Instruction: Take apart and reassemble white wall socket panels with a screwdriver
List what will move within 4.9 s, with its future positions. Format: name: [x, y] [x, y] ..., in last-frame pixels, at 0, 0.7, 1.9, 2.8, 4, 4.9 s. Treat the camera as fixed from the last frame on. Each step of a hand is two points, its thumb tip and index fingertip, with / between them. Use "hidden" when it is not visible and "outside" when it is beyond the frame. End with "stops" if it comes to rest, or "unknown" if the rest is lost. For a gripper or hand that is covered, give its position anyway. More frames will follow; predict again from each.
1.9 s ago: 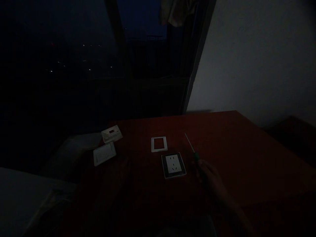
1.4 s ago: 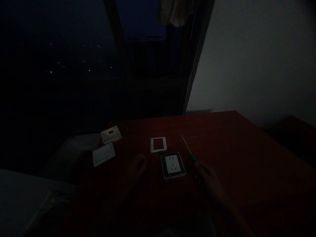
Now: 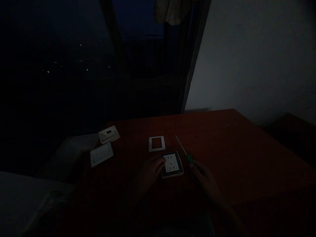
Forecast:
green-handled screwdriver: [189, 157] [188, 157] [174, 151] [172, 152] [173, 149] [168, 148]
left hand: [163, 164]/[167, 164] [162, 164]/[166, 163] [170, 179]/[164, 154] [171, 180]/[167, 155] [169, 178]/[168, 160] [169, 177]/[164, 154]
right hand: [190, 164]/[187, 166] [190, 165]/[187, 166] [177, 144]/[176, 139] [174, 146]/[174, 142] [169, 151]/[171, 144] [166, 149]/[164, 137]

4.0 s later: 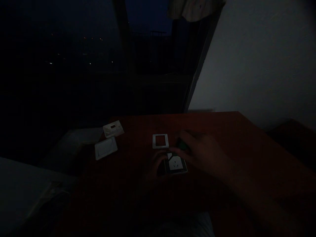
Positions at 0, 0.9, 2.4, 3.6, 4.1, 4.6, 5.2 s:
green-handled screwdriver: [179, 147] [174, 146] [172, 145] stops
left hand: [172, 175]/[171, 158] [171, 174]/[167, 151] stops
right hand: [175, 149]/[177, 142] [173, 146]/[170, 135] [171, 144]/[164, 129] [173, 145]/[165, 125] [171, 144]/[163, 130] [166, 144]/[164, 133] [171, 144]/[165, 125]

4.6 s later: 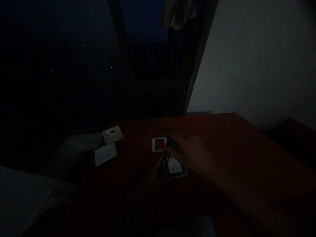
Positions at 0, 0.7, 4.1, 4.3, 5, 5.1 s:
right hand: [165, 148]/[163, 136] [170, 147]/[163, 129] [168, 147]/[163, 134] [168, 151]/[160, 137] [167, 147]/[167, 136] [166, 148]/[168, 139]

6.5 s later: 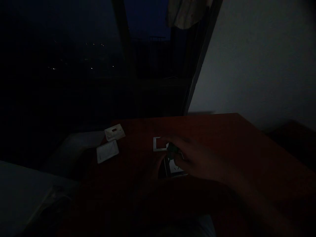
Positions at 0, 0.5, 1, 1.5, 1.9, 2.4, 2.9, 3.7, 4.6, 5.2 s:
green-handled screwdriver: [171, 153] [169, 151] [179, 150] [188, 151] [189, 153] [189, 154] [190, 154] [193, 156] [186, 160] [185, 160]
white socket trim frame: [160, 144] [160, 144] [160, 144] [160, 144] [160, 144] [160, 144] [162, 143] [179, 160] [176, 163] [175, 163]
left hand: [173, 178]/[167, 153] [173, 177]/[166, 153] [173, 178]/[168, 153] [140, 159]/[138, 154] [133, 162]/[130, 156] [140, 160]/[139, 155] [158, 150]/[160, 150] [172, 172]/[176, 171] [172, 175]/[170, 155] [172, 175]/[167, 153]
right hand: [176, 157]/[161, 137] [166, 155]/[158, 139] [178, 144]/[180, 138] [197, 151]/[191, 151] [191, 158]/[188, 159] [190, 160]/[188, 159] [192, 160]/[188, 158] [186, 161]/[186, 165] [184, 164]/[182, 161] [184, 164]/[181, 158]

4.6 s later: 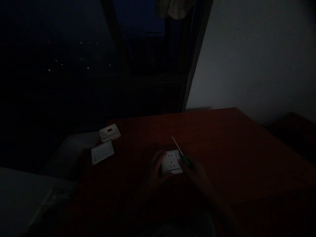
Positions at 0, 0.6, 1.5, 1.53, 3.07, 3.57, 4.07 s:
green-handled screwdriver: [184, 157] [183, 158] [188, 157] [189, 155] [176, 154] stops
five-hole wall socket: [172, 162] [171, 162] [173, 160] [175, 158] [198, 135] stops
white socket trim frame: [172, 161] [171, 162] [173, 159] [175, 158] [199, 134] stops
left hand: [170, 173]/[167, 153] [169, 173]/[164, 152] [171, 173]/[166, 149] [172, 172]/[167, 148] [136, 143]/[133, 138] unknown
right hand: [181, 161]/[179, 159] [181, 162]/[179, 156] [184, 160]/[183, 163] [185, 159]/[184, 162] [175, 160]/[173, 158] [175, 161]/[173, 159] [175, 157]/[174, 160]

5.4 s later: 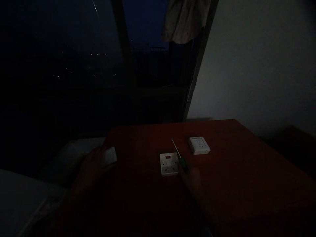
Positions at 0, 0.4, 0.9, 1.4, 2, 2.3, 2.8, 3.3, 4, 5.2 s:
green-handled screwdriver: [181, 160] [183, 160] [185, 160] [190, 169] [183, 210] [183, 210] [183, 210] [181, 205] [182, 201] [189, 191]
white rocker switch panel: [107, 157] [108, 157] hidden hidden hidden [153, 179] [155, 180] [154, 183] stops
white switch trim frame: [107, 157] [108, 157] hidden hidden hidden [153, 179] [155, 178] [153, 171] [149, 147] [149, 147]
right hand: [180, 165]/[179, 164] [182, 165]/[181, 164] [183, 163]/[182, 165] [187, 173]/[186, 170] [192, 224]/[185, 207] [193, 222]/[185, 207] [189, 222]/[183, 207] [186, 215]/[181, 200] [188, 209]/[185, 201] [199, 196]/[190, 194]

